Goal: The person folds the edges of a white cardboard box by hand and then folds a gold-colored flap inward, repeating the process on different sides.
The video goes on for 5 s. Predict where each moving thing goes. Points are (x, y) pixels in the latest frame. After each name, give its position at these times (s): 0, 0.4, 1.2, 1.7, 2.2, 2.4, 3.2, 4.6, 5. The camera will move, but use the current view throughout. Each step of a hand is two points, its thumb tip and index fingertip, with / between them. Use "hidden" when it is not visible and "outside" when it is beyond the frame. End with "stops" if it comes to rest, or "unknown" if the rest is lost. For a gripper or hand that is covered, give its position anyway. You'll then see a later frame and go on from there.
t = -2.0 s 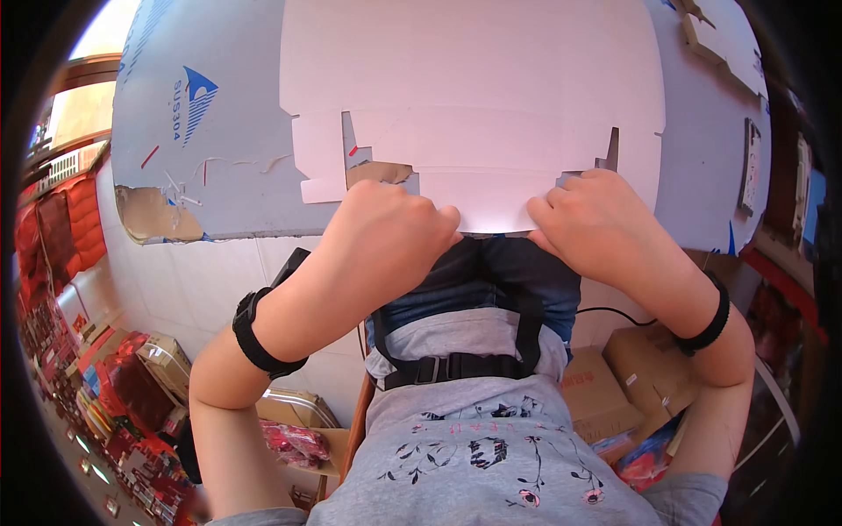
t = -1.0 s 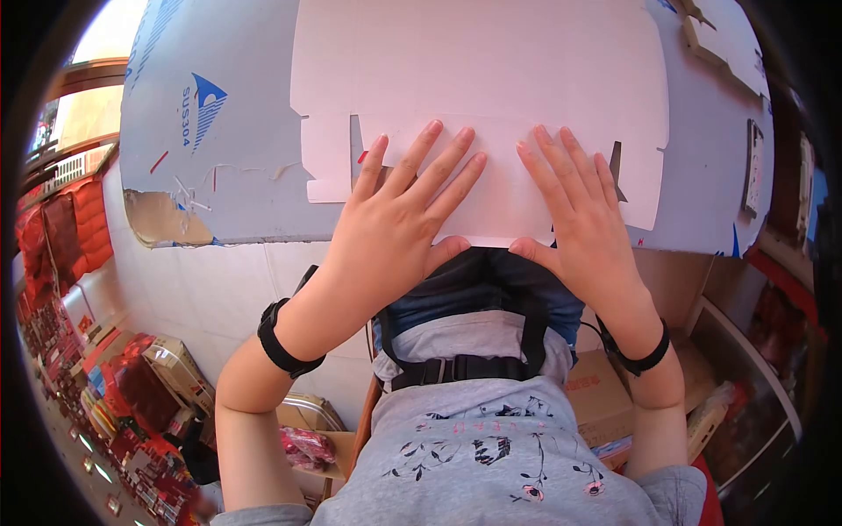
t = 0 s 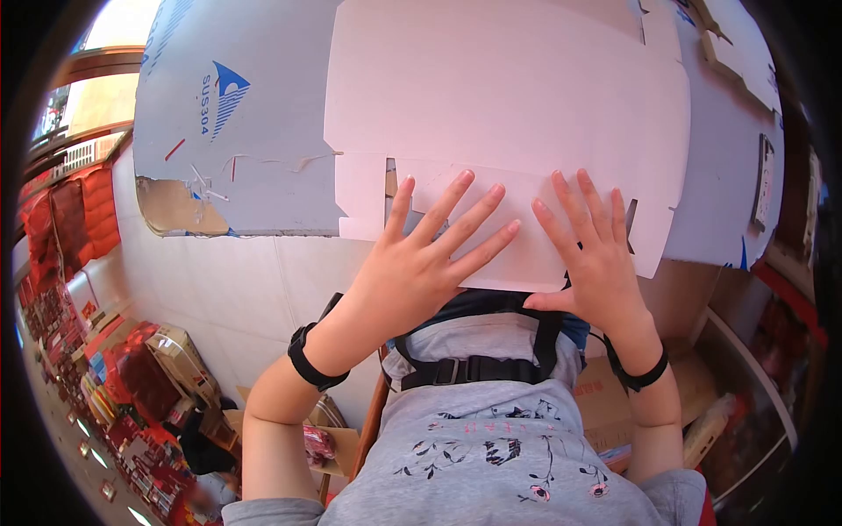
white and gold cardboard box blank: (508, 95) (506, 113) (511, 114) (512, 117) (516, 123) (517, 128) (518, 125) (515, 132) (517, 134)
left hand: (458, 267)/(511, 222) (481, 317)/(517, 254) (490, 247)/(517, 185) (494, 239)/(516, 183) (519, 233)/(507, 170) (511, 235)/(508, 172) (482, 252)/(475, 177) (506, 237)/(510, 173) (526, 238)/(507, 166)
right hand: (527, 299)/(538, 198) (536, 304)/(542, 213) (524, 248)/(533, 187) unknown

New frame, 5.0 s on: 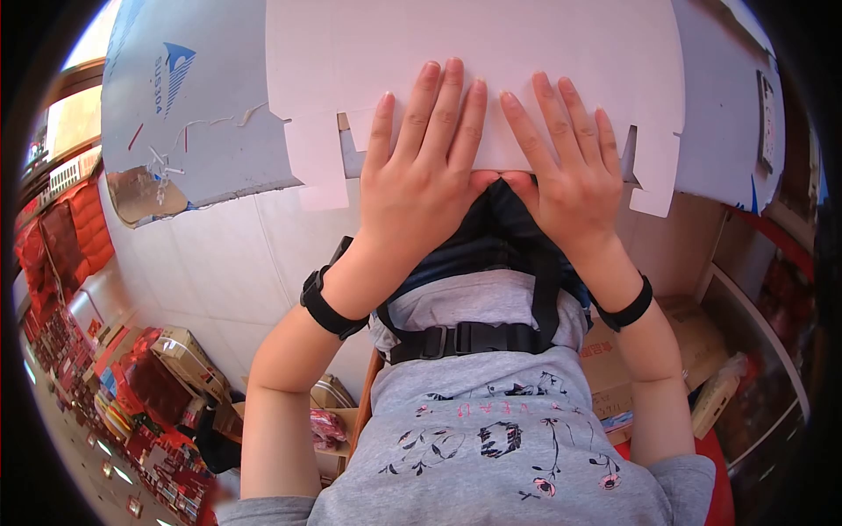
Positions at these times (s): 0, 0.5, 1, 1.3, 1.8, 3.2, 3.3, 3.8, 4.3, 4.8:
white and gold cardboard box blank: (479, 46) (479, 47) (481, 50) (481, 51) (479, 52) (477, 50) (475, 50) (462, 37) stops
left hand: (507, 165)/(473, 84) (501, 162)/(475, 89) (502, 163)/(474, 89) (464, 164)/(478, 96) (427, 176)/(458, 106) (440, 194)/(468, 165) (442, 193)/(462, 163) (466, 153)/(405, 78) (505, 240)/(518, 144) (498, 224)/(514, 146)

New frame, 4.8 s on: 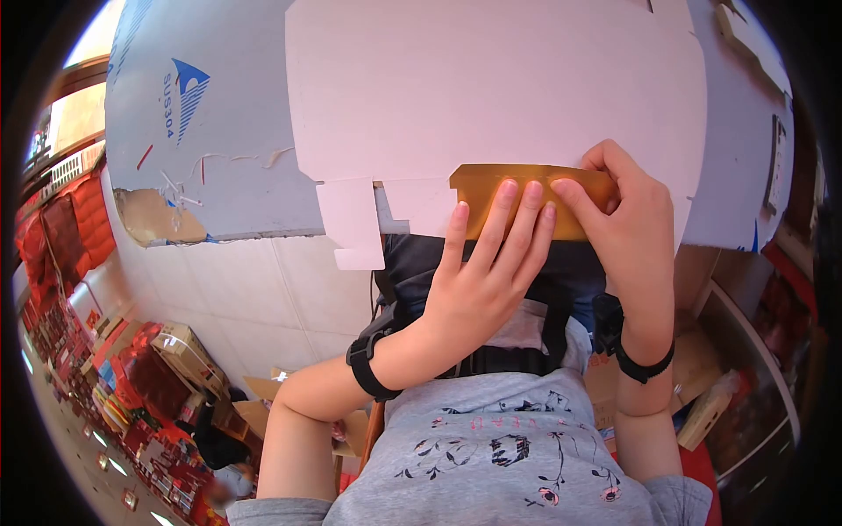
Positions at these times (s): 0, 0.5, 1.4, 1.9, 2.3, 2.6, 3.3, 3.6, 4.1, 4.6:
white and gold cardboard box blank: (497, 88) (504, 92) (508, 92) (510, 90) (511, 87) (513, 88) (520, 90) stops
left hand: (516, 270)/(542, 207) (516, 255)/(540, 205) (516, 238)/(547, 206) (514, 236)/(542, 200) (511, 239)/(543, 204) (515, 229)/(540, 198) (514, 223)/(539, 202) (512, 224)/(539, 194) (516, 182)/(543, 157) (500, 166)/(512, 150)
right hand: (563, 183)/(591, 181) (573, 182)/(616, 152) (571, 186)/(615, 148) (566, 230)/(599, 166) (582, 221)/(568, 189) (583, 221)/(569, 192) (578, 219)/(571, 194) (586, 211)/(584, 195) (591, 180)/(612, 153) (587, 178)/(598, 148)

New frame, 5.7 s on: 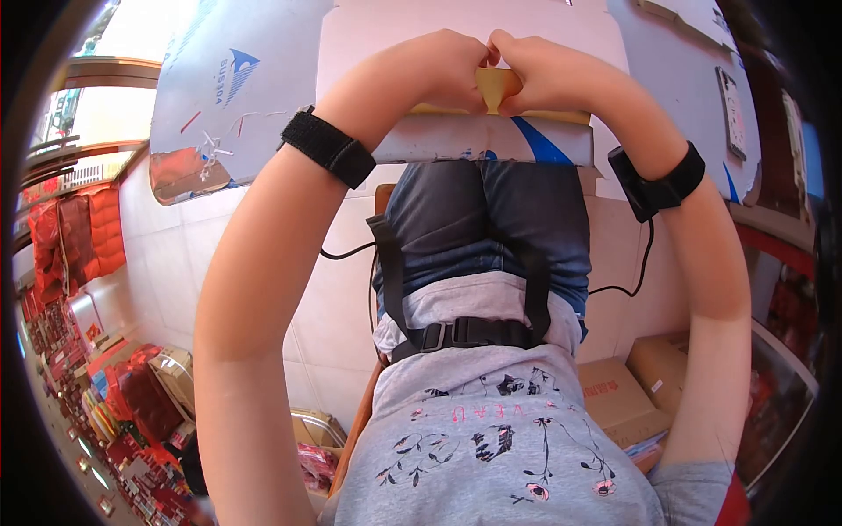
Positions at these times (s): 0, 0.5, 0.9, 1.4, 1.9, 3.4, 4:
white and gold cardboard box blank: (474, 37) (473, 38) (474, 38) (475, 39) (478, 37) (473, 64) (473, 58)
left hand: (480, 112)/(483, 71) (478, 111)/(465, 69) (449, 108)/(437, 69) (409, 115)/(407, 67) (394, 113)/(407, 67) (397, 197)/(432, 133) (387, 198)/(408, 122)
right hand: (506, 109)/(490, 59) (507, 107)/(494, 54) (531, 117)/(525, 61) (555, 114)/(543, 59) (571, 123)/(564, 77) (549, 190)/(533, 149) (525, 199)/(516, 156)

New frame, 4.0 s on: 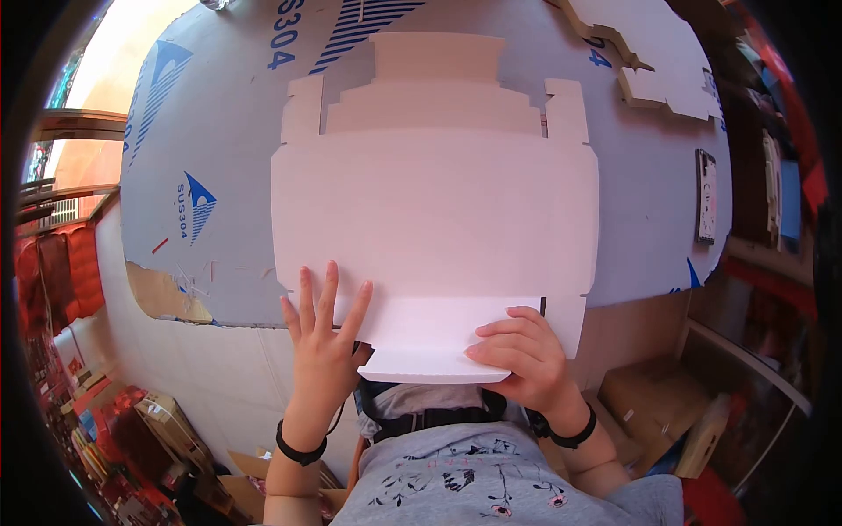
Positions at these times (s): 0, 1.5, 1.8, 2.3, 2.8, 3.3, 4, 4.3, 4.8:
white and gold cardboard box blank: (434, 210) (431, 205) (432, 200) (440, 203) (446, 198) (449, 184) (447, 187) (443, 188) (436, 192)
left hand: (359, 346)/(372, 287) (511, 456)/(517, 353) (471, 315)/(500, 268) (478, 306)/(529, 284) (515, 317)/(560, 290) (542, 222)/(578, 173) (541, 215)/(571, 150) (535, 227)/(566, 159) (312, 157)/(298, 105)
right hand: (474, 376)/(467, 350) (564, 309)/(540, 291) (561, 303)/(560, 287) (551, 266)/(602, 217) (575, 217)/(615, 148) (582, 131)/(576, 110) (601, 182)/(578, 145) (600, 180)/(579, 140) (617, 147)/(615, 102)

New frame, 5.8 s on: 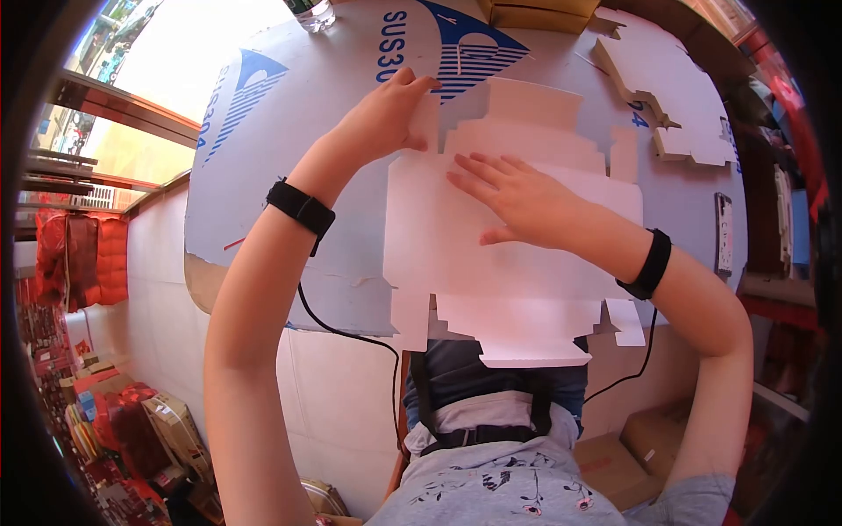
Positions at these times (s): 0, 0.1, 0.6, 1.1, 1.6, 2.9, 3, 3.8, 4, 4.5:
white and gold cardboard box blank: (513, 226) (512, 227) (516, 231) (514, 230) (512, 230) (517, 235) (519, 233) (511, 248) (491, 284) (514, 231)
left hand: (423, 148)/(437, 85) (419, 147)/(426, 115) (410, 214)/(433, 178) (372, 156)/(365, 107) (395, 358)/(420, 301) (432, 341)/(433, 283) (432, 337)/(428, 274) (396, 322)/(404, 285) (337, 323)/(337, 279) (451, 370)/(454, 321)

